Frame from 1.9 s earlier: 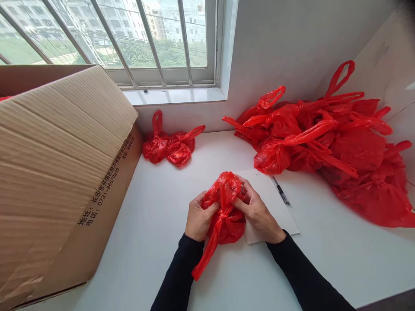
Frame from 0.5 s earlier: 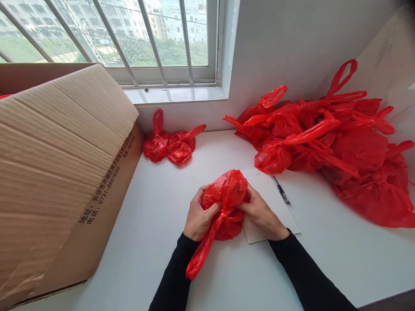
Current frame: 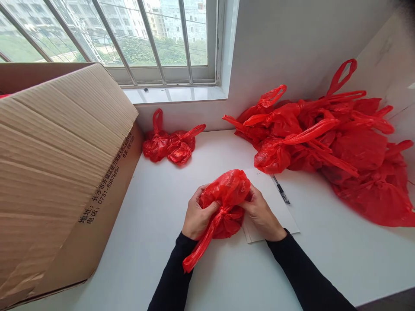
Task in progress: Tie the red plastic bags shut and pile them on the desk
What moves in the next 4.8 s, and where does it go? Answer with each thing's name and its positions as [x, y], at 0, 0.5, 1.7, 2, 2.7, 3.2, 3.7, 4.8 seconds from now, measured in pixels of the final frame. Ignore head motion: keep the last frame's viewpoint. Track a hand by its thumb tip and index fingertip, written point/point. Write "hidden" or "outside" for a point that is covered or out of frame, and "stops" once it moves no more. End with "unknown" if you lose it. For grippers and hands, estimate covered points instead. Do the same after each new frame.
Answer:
small knotted red plastic bag: [227, 205] [232, 198] [219, 187] [206, 170] [194, 132] [194, 138] stops
knotted red bag with long handles: [262, 110] [262, 110] [262, 110] [262, 110] [262, 110] [262, 110] [262, 110] [269, 102]
left hand: [224, 199]/[218, 188] [214, 190]/[223, 193] [214, 196]/[210, 183] [206, 171]/[201, 162] [206, 145]/[207, 137] [257, 154]/[254, 127] [267, 149]/[269, 126] [260, 87]/[265, 85]
right hand: [230, 196]/[230, 185] [241, 186]/[240, 178] [239, 184]/[234, 175] [242, 181]/[237, 174] [240, 176]/[234, 175] [239, 171]/[234, 174] unknown

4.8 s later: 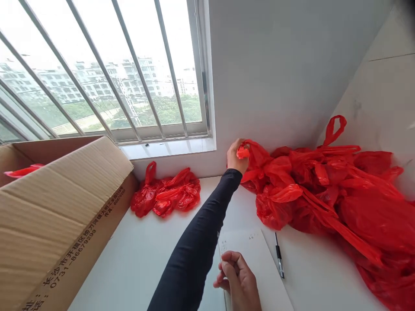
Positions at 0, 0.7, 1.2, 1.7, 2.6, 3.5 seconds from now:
knotted red bag with long handles: [255, 161] [215, 283] [198, 302] outside outside outside
left hand: [246, 146]/[251, 143] [178, 279]/[178, 243] [194, 290]/[195, 274] [194, 288]/[203, 282] [189, 280]/[197, 278] outside/[203, 274]
right hand: [222, 255]/[221, 260] [232, 262]/[224, 244] [220, 287]/[212, 259] [220, 274]/[216, 279] [203, 292]/[205, 270] [203, 295]/[204, 275]

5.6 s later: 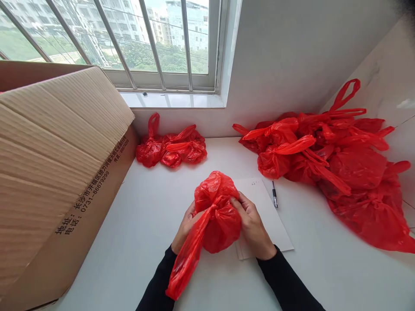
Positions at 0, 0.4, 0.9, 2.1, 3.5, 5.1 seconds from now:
knotted red bag with long handles: [217, 213] [213, 204] [214, 206] [217, 202] [210, 204] [217, 221]
left hand: [210, 210]/[211, 202] [214, 211]/[208, 193] [211, 206]/[210, 195] [213, 207]/[213, 192] [211, 207]/[206, 195] [205, 204]/[207, 202]

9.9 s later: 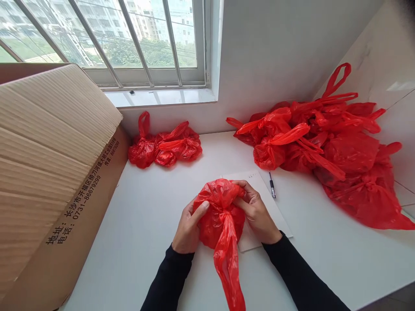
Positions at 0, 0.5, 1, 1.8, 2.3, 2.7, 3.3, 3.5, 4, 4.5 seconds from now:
knotted red bag with long handles: [219, 214] [213, 217] [206, 200] [212, 200] [217, 210] [221, 215] [217, 217] [220, 217] [213, 218] [217, 225]
left hand: [209, 203]/[214, 198] [203, 198]/[207, 194] [204, 205]/[201, 190] [216, 208]/[213, 195] [213, 208]/[218, 198] [216, 205]/[217, 196] [210, 200]/[214, 203] [213, 203]/[215, 200] [202, 197]/[198, 191] [208, 202]/[207, 194]
right hand: [230, 196]/[229, 189] [225, 199]/[218, 193] [229, 193]/[223, 183] [232, 192]/[230, 192] [230, 194]/[226, 193] [230, 196]/[234, 191] [223, 200]/[220, 192] [227, 196]/[224, 192] [223, 208]/[217, 189] [224, 202]/[219, 188]

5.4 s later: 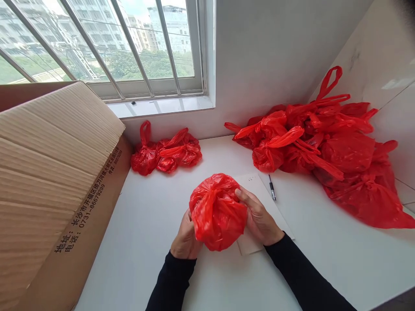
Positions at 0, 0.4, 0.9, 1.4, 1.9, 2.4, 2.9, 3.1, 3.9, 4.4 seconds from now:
knotted red bag with long handles: [217, 212] [209, 204] [211, 203] [214, 202] [211, 208] [211, 141] [203, 141] [208, 137] stops
knotted red bag with short handles: [272, 125] [272, 125] [272, 125] [272, 125] [272, 125] [272, 125] [272, 125] [272, 125] [270, 119] [233, 192]
left hand: [209, 211]/[212, 199] [206, 203]/[204, 189] [211, 205]/[208, 195] [207, 201]/[212, 198] [207, 203]/[207, 194] [205, 139]/[201, 136] [213, 154]/[215, 144] [218, 145]/[216, 132] [240, 133]/[235, 118] [221, 170]/[211, 150]
right hand: [236, 189]/[225, 183] [228, 199]/[223, 185] [222, 204]/[219, 191] [229, 194]/[224, 200] [226, 201]/[219, 198] [250, 181]/[242, 176] [244, 180]/[237, 179] [243, 179]/[236, 179] [242, 177]/[234, 179] [245, 178]/[229, 174]

